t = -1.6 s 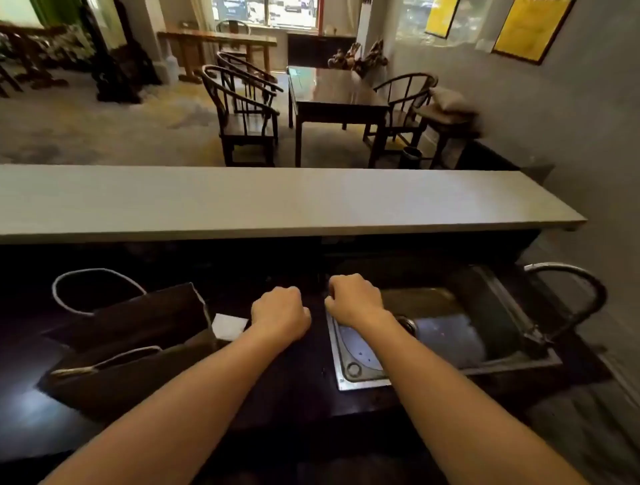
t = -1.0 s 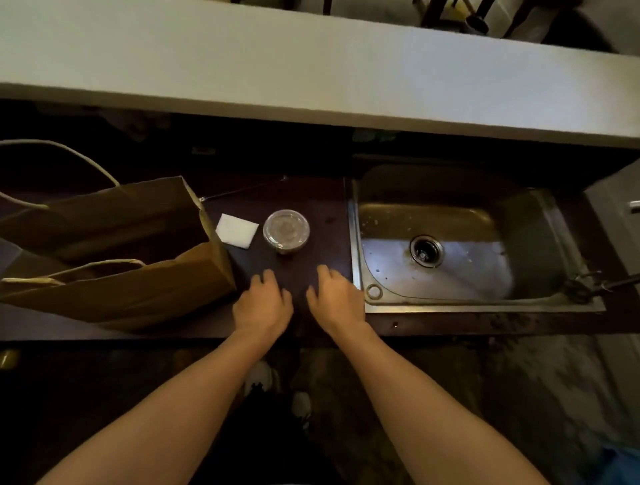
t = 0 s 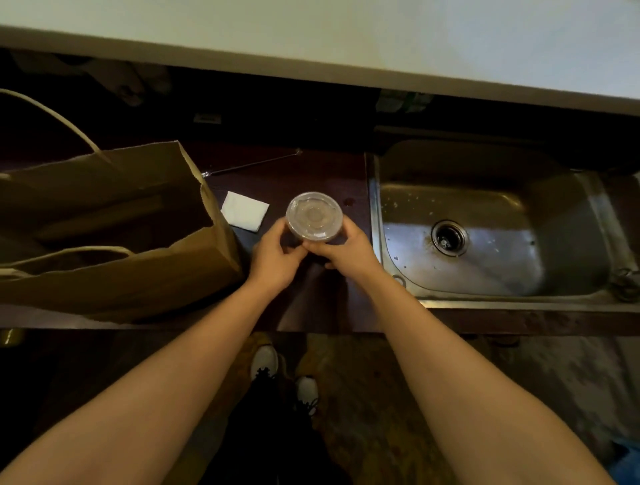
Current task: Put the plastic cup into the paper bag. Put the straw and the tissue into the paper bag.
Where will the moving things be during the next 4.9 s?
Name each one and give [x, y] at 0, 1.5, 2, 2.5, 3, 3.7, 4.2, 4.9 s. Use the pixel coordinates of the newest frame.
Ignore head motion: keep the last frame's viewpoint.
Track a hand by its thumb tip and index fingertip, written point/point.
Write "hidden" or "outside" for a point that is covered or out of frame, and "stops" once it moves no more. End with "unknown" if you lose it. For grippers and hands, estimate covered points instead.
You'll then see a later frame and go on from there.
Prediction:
clear plastic cup with lid: [314, 218] [69, 120] [123, 201] [168, 243] [182, 264] [140, 267] [156, 268] [156, 268]
brown paper bag with handles: [110, 235] [110, 235] [107, 243] [126, 231] [140, 254] [129, 255] [111, 259] [111, 259]
left hand: [307, 247]/[300, 222] [52, 195]/[30, 113] [57, 311]/[82, 275] [52, 308]/[56, 294] [53, 313]/[52, 305] outside/[26, 289] [13, 4]/[30, 6] [227, 162]/[226, 160]
right hand: [304, 244]/[319, 214] [51, 192]/[54, 58] [118, 250]/[93, 162] [167, 254]/[144, 196] [166, 262]/[169, 247] [120, 274]/[145, 272] [153, 79]/[168, 88] [246, 187]/[256, 176]

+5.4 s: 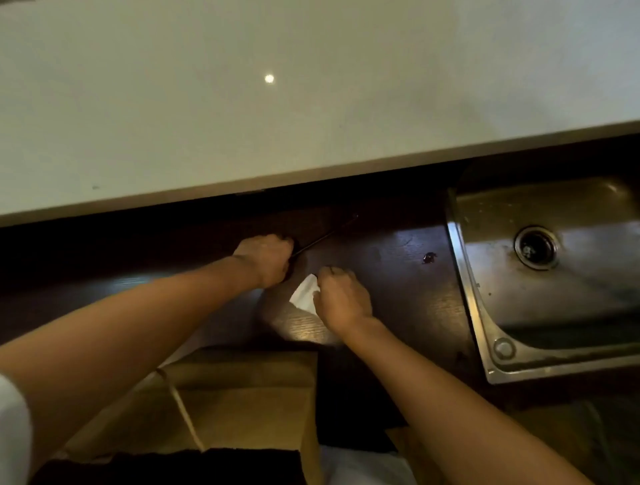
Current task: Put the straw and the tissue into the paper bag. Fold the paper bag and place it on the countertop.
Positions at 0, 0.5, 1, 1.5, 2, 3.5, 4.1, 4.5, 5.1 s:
brown paper bag with handles: [200, 420] [200, 420] [200, 420] [200, 420] [200, 420] outside [228, 451] [226, 455] outside
thin wrapped dark straw: [320, 239] [301, 247] outside outside [201, 428] hidden hidden hidden hidden
white folded tissue: [309, 296] [302, 318] outside outside outside [233, 449] [199, 393] [206, 385] outside
left hand: [287, 259]/[284, 248] [234, 286]/[230, 284] outside outside [96, 483]/[138, 445] outside outside outside outside
right hand: [319, 288]/[322, 273] [306, 320]/[307, 299] outside outside outside/[287, 477] [255, 430]/[275, 422] [213, 398]/[223, 386] [225, 393]/[231, 374] outside

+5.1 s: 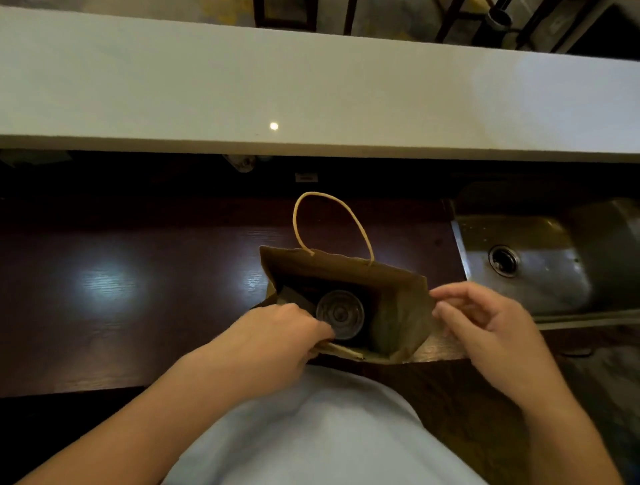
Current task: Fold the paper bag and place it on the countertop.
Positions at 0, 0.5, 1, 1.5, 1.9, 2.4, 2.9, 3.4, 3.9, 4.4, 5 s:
brown paper bag with handles: [345, 308] [342, 306] [328, 317] [327, 319] [322, 318] [316, 318] [315, 317] [318, 317] [320, 306] [373, 186] [404, 91]
left hand: [317, 345]/[338, 336] [294, 344]/[266, 286] [284, 340]/[288, 303] [282, 323]/[288, 307] [250, 322]/[284, 319] [299, 309]/[314, 305] [277, 308]/[273, 304] [267, 311]/[272, 299] [270, 300]/[277, 262] [289, 174]/[310, 114] [350, 58]/[352, 31]
right hand: [435, 310]/[426, 302] [429, 359]/[403, 335] [364, 350]/[360, 326] [384, 329]/[377, 321] [376, 328]/[374, 316] [328, 319]/[318, 316] [346, 316]/[347, 311] [366, 320]/[362, 308] [367, 303]/[359, 273] [450, 186]/[437, 147] [476, 54]/[465, 51]

